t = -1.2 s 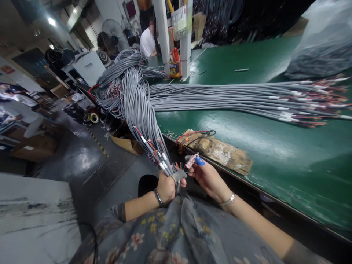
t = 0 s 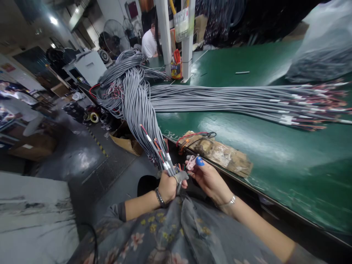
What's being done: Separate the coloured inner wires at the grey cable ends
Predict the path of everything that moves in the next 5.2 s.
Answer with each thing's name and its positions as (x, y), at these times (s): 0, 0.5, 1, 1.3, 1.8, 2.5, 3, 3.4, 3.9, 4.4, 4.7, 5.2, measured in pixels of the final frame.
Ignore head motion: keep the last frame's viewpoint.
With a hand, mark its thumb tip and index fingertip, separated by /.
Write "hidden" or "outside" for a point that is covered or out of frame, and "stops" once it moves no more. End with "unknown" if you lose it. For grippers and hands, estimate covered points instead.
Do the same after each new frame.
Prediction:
bunch of grey cables with coloured wire ends: (169, 165) (169, 165) (168, 163) (168, 165) (166, 165) (163, 166) (167, 165) (162, 169) (166, 171) stops
left hand: (188, 171)/(184, 176) (189, 170)/(185, 176) (188, 169)/(184, 175) (188, 169)/(184, 176) (187, 171)/(184, 178) (182, 170)/(179, 174) (187, 169)/(183, 174) (183, 173)/(178, 177) (185, 177)/(181, 186) (186, 178)/(181, 185) (185, 179)/(180, 188) (187, 179)/(180, 189)
right hand: (197, 157)/(190, 160) (197, 158)/(190, 161) (196, 158)/(189, 161) (197, 159)/(190, 162) (197, 158)/(191, 162) (199, 157)/(190, 162) (199, 156)/(189, 159) (194, 170)/(186, 171) (183, 179)/(184, 178) (190, 178)/(187, 176) (184, 178)/(186, 180) (184, 178)/(186, 180)

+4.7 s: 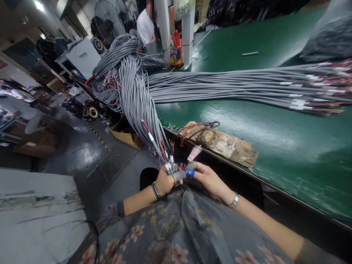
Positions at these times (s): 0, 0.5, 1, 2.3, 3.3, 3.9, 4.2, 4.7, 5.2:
bunch of grey cables with coloured wire ends: (168, 166) (168, 166) (166, 164) (167, 164) (166, 158) (165, 159) (167, 163) (166, 163) (163, 175)
left hand: (187, 171)/(181, 180) (188, 171)/(181, 181) (186, 168)/(181, 177) (186, 171)/(183, 177) (187, 162)/(184, 167) (184, 163)/(181, 168) (187, 168)/(185, 167) (183, 173)/(181, 168) (182, 186)/(178, 177)
right hand: (185, 170)/(187, 172) (185, 171)/(188, 172) (187, 172)/(188, 171) (185, 168)/(186, 171) (198, 147)/(191, 154) (203, 148)/(192, 157) (195, 170)/(200, 180) (197, 183)/(202, 188) unknown

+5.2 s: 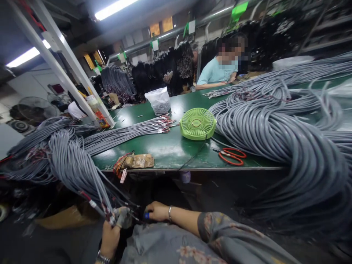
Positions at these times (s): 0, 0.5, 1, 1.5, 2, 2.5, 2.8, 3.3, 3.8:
bunch of grey cables with coloured wire ends: (109, 216) (97, 224) (95, 220) (101, 218) (103, 216) (106, 210) (104, 208) (111, 211) (116, 212)
left hand: (126, 213)/(127, 210) (117, 216)/(118, 213) (115, 213)/(117, 213) (117, 209)/(120, 212) (119, 207)/(122, 210) (121, 206)/(123, 205) (122, 204)/(124, 205) (130, 208)/(132, 210) (131, 212)/(132, 212)

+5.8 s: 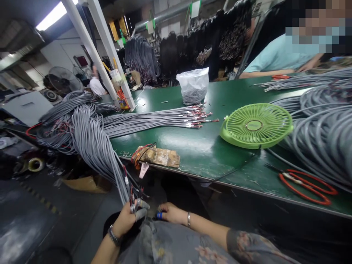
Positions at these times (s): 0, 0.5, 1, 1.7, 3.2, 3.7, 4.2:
bunch of grey cables with coloured wire ends: (131, 201) (129, 202) (127, 201) (128, 199) (127, 192) stops
left hand: (147, 211)/(147, 208) (145, 212)/(146, 209) (144, 207)/(145, 209) (140, 208)/(141, 213) (142, 191)/(145, 187) (139, 191)/(141, 190) (141, 192)/(140, 202)

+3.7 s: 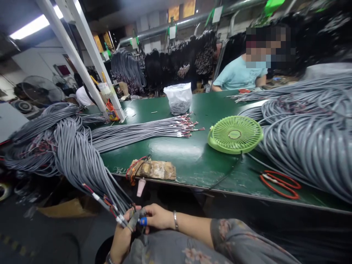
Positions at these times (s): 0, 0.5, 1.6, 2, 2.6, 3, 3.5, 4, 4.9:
bunch of grey cables with coloured wire ends: (122, 218) (124, 217) (122, 225) (121, 224) (123, 222) (128, 221) (120, 222) (121, 221) (117, 219)
left hand: (138, 213)/(140, 210) (141, 214)/(140, 227) (139, 218)/(139, 235) (137, 215)/(140, 232) (140, 213)/(142, 229) (146, 214)/(145, 228) (137, 210)/(140, 225) (138, 210)/(141, 224) (138, 215)/(139, 224)
right hand: (138, 226)/(140, 224) (140, 215)/(141, 212) (135, 217)/(143, 219) (137, 215)/(142, 218) (137, 211)/(141, 216) (140, 210)/(143, 214) (138, 212)/(144, 215) (137, 210)/(143, 214) (152, 187)/(150, 199)

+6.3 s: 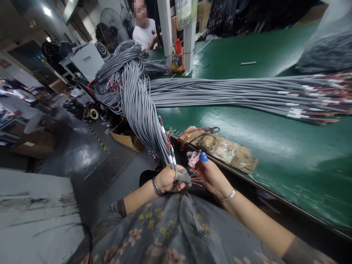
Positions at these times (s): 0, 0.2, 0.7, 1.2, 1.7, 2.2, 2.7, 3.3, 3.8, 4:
left hand: (191, 178)/(186, 181) (190, 179)/(185, 183) (189, 175)/(185, 179) (193, 175)/(188, 179) (188, 174)/(182, 179) (188, 174)/(182, 177) (186, 173)/(181, 178) (187, 176)/(182, 179) (186, 172)/(183, 177) (186, 171)/(182, 176)

